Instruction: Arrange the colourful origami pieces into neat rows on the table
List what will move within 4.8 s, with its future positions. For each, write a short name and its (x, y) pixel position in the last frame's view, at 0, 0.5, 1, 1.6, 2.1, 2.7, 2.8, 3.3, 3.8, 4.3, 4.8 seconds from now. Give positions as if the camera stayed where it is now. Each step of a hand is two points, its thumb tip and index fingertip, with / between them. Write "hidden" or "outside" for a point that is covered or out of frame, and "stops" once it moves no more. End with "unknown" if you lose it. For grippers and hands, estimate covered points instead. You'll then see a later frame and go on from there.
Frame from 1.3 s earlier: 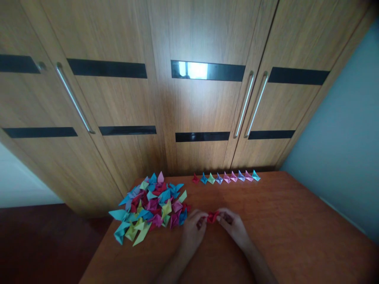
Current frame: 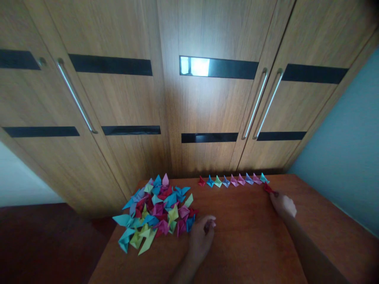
yellow origami piece: (173, 213) (173, 213) (173, 213) (173, 213) (173, 213) (173, 213) (173, 213) (180, 212) (222, 216) (223, 221) (267, 187)
left hand: (211, 225)/(216, 220) (212, 225)/(217, 221) (212, 226)/(217, 221) (211, 225)/(217, 221) (209, 229)/(215, 226) (172, 223)/(168, 221) (172, 223)/(169, 222) (174, 218)/(175, 215) (216, 220)/(218, 220) (216, 222)/(217, 222) (215, 227)/(219, 224)
right hand: (270, 193)/(273, 194) (268, 191)/(271, 192) (267, 190)/(271, 191) (271, 196)/(279, 194) (242, 207)/(240, 206) (243, 206)/(240, 205) (243, 206)/(240, 206) (242, 206)/(239, 204) (239, 212)/(235, 207) (230, 221)/(229, 221) (270, 193)/(271, 194)

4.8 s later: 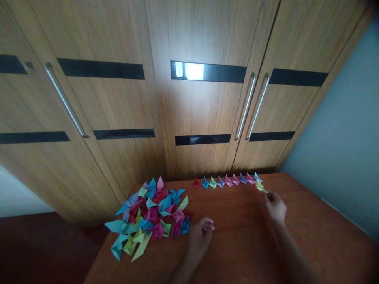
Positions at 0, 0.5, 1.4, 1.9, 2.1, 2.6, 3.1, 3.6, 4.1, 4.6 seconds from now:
yellow origami piece: (260, 186) (253, 186) stops
blue origami piece: (185, 226) (185, 226) (185, 226) (185, 226) (185, 226) (185, 226) (190, 227) (213, 213) (219, 218) (245, 190)
left hand: (210, 228)/(214, 225) (209, 228)/(214, 227) (208, 227)/(214, 227) (208, 227)/(213, 225) (209, 227)/(212, 225) (179, 229)/(182, 224) (181, 233)/(185, 229) (203, 215)/(209, 212) (213, 221)/(217, 212) (212, 222)/(216, 216)
right hand: (263, 192)/(264, 193) (256, 191)/(258, 191) (258, 190)/(260, 190) (235, 201)/(233, 202) (228, 204)/(226, 207) (229, 204)/(227, 207) (228, 205)/(227, 207) (232, 208)/(226, 206) (225, 218)/(222, 217) (249, 195)/(249, 196)

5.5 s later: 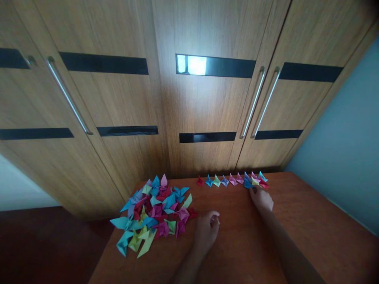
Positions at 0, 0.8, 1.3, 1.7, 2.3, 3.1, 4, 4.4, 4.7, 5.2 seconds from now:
magenta origami piece: (181, 227) (181, 227) (181, 227) (184, 230) (214, 218) (223, 222) (242, 187) stops
left hand: (216, 220)/(220, 217) (216, 224)/(221, 220) (177, 236)/(179, 227) (173, 238)/(177, 233) (207, 222)/(209, 220) (216, 225)/(219, 225) stops
right hand: (251, 189)/(252, 189) (243, 200)/(243, 199) (244, 201)/(242, 200) (243, 201)/(240, 200) (236, 211)/(233, 209) (229, 222)/(226, 221) (246, 193)/(247, 195) (243, 191)/(245, 192) (243, 191)/(245, 192) (242, 200)/(243, 204)

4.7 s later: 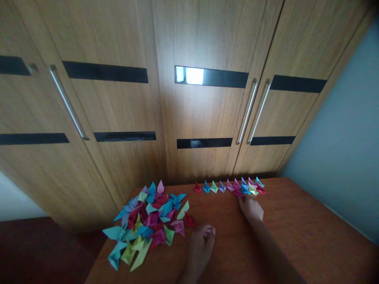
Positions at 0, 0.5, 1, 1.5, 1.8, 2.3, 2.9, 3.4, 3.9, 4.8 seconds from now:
red origami piece: (189, 221) (189, 221) (189, 221) (190, 218) (191, 217) (215, 216) (231, 193) stops
left hand: (213, 230)/(216, 234) (212, 232)/(216, 232) (188, 238)/(188, 229) (196, 228)/(195, 219) (195, 226)/(196, 227) (212, 224)/(215, 226) (231, 201)/(233, 202) (232, 196)/(234, 197) (229, 207)/(231, 207) (212, 249)/(217, 255)
right hand: (241, 197)/(243, 198) (239, 207)/(241, 211) (235, 214)/(235, 220) (236, 214)/(235, 220) (236, 213)/(236, 219) (237, 212)/(237, 219) (243, 209)/(241, 214) (242, 209)/(240, 214) (241, 209)/(240, 215) (232, 198)/(234, 198)

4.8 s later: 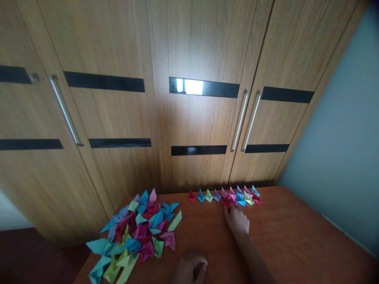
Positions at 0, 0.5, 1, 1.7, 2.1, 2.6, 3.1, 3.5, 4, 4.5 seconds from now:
pink origami piece: (169, 240) (169, 240) (169, 240) (169, 240) (173, 239) (193, 254) (199, 254) (200, 255) (216, 207) (216, 201)
left hand: (203, 266)/(208, 273) (202, 267)/(208, 272) (203, 265)/(208, 271) (175, 255)/(174, 242) (175, 255)/(181, 249) (180, 262)/(188, 257) (193, 268)/(201, 264) (198, 269)/(204, 272) (218, 214)/(220, 214) (219, 208)/(221, 207)
right hand: (227, 208)/(229, 208) (227, 208)/(229, 208) (227, 208)/(229, 210) (229, 225)/(230, 231) (230, 224)/(230, 229) stops

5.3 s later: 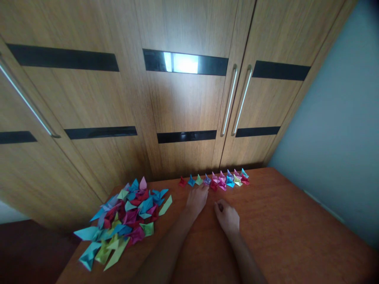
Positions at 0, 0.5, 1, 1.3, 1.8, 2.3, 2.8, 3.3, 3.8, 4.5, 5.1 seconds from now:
magenta origami piece: (137, 234) (137, 234) (137, 234) (137, 234) (138, 234) (149, 225) (195, 193) (197, 187) (197, 187) (196, 190) (196, 190)
left hand: (207, 190)/(209, 189) (183, 225)/(187, 219) (137, 245)/(141, 237) (137, 244)/(139, 236) (135, 247)/(138, 242) (140, 247)/(145, 238) (195, 201)/(196, 201) (197, 194)/(199, 193) (198, 193)/(200, 191) (149, 228)/(153, 223) (153, 235)/(155, 232)

